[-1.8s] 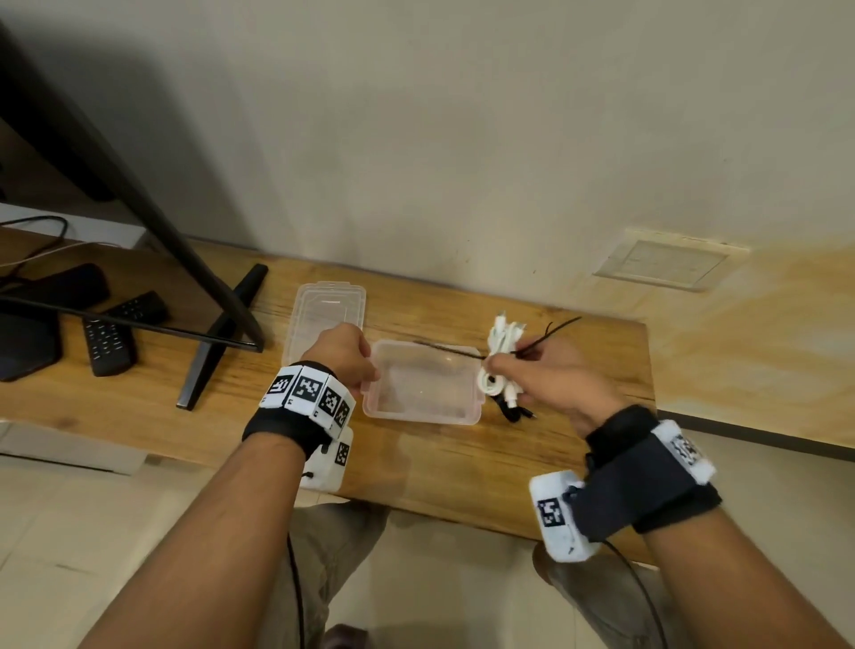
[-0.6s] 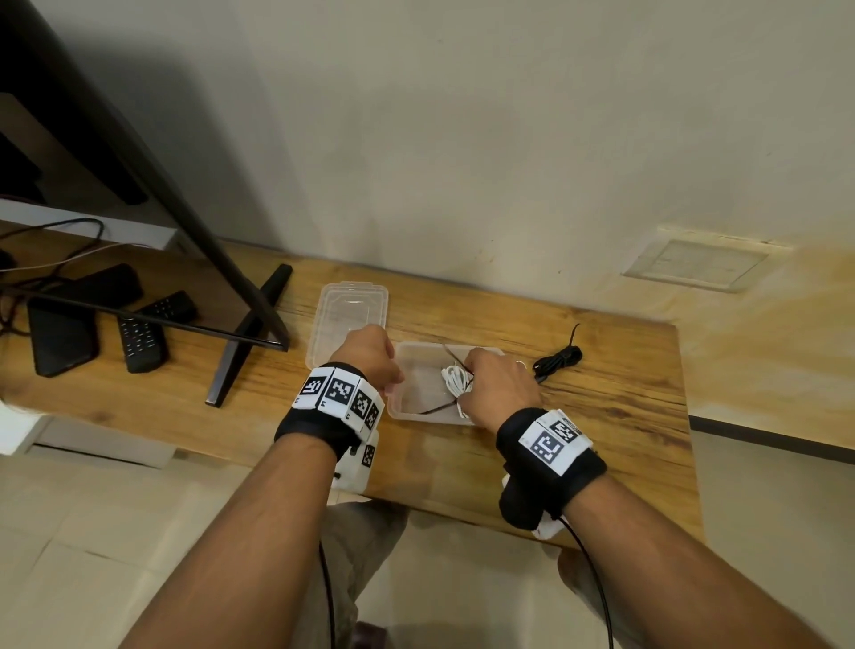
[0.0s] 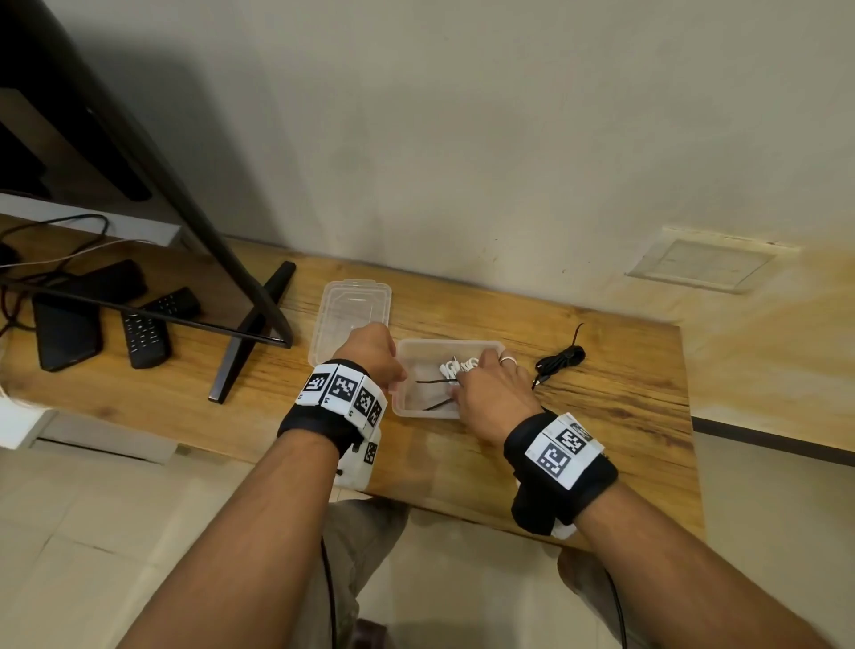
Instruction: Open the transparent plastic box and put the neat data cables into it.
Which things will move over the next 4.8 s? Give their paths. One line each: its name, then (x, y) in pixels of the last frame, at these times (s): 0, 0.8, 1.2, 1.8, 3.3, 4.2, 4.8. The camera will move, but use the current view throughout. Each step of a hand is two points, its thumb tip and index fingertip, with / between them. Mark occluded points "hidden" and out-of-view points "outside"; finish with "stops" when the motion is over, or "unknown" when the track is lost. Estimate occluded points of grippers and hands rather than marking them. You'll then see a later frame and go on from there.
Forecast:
white coiled cables: (461, 369) (469, 388) stops
black coiled cable: (560, 360) (560, 359) (575, 333) (446, 312) (427, 385) stops
black coiled cable: (535, 405) (535, 405) (535, 405) (535, 405) (539, 325) (427, 352) (444, 389)
left hand: (406, 374)/(399, 361) (403, 379)/(394, 361) (391, 319)/(391, 304) (450, 315)/(437, 284) (438, 332)/(431, 322) (432, 362)/(421, 360) (447, 360)/(434, 360)
right hand: (457, 390)/(468, 382) (547, 378)/(577, 342) (545, 349)/(571, 321) (467, 347)/(495, 285) (530, 342)/(538, 338) (521, 336)/(524, 331) (522, 337)/(524, 336)

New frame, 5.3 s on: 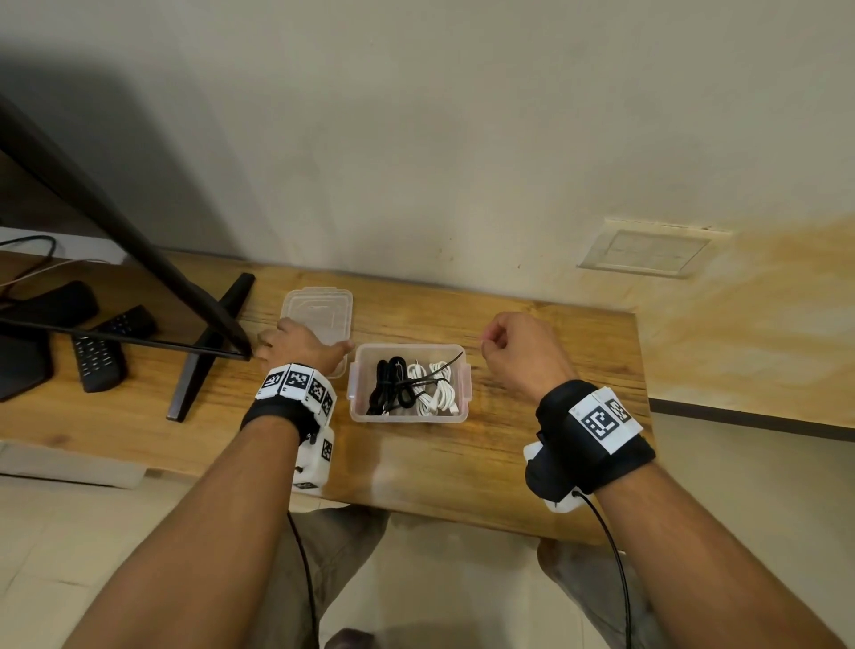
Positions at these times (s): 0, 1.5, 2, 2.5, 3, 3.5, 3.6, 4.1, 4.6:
transparent plastic box: (409, 383) (409, 383) (409, 383) (409, 383) (406, 384) (409, 388) (410, 389) (411, 387) (419, 367)
transparent plastic lid: (315, 322) (457, 368) (431, 368) (410, 373) (407, 376) (409, 383) (409, 383) (410, 383) (420, 361)
white coiled cables: (432, 388) (432, 388) (432, 388) (432, 388) (432, 384) (435, 388) (436, 388) (435, 389) (431, 362)
left hand: (351, 346)/(280, 330) (413, 320)/(395, 314) (391, 353)/(381, 346) (360, 366)/(356, 365) (357, 370)/(353, 366) (365, 388)/(353, 372) (367, 384)/(353, 372) (368, 384)/(350, 379) (418, 420)/(386, 347)
right hand: (489, 339)/(481, 344) (497, 353)/(485, 343) (485, 362)/(470, 358) (461, 357)/(459, 358) (452, 367)/(457, 359) (456, 373)/(451, 365) (457, 369)/(450, 361) (463, 371)/(475, 369) (452, 327)/(449, 319)

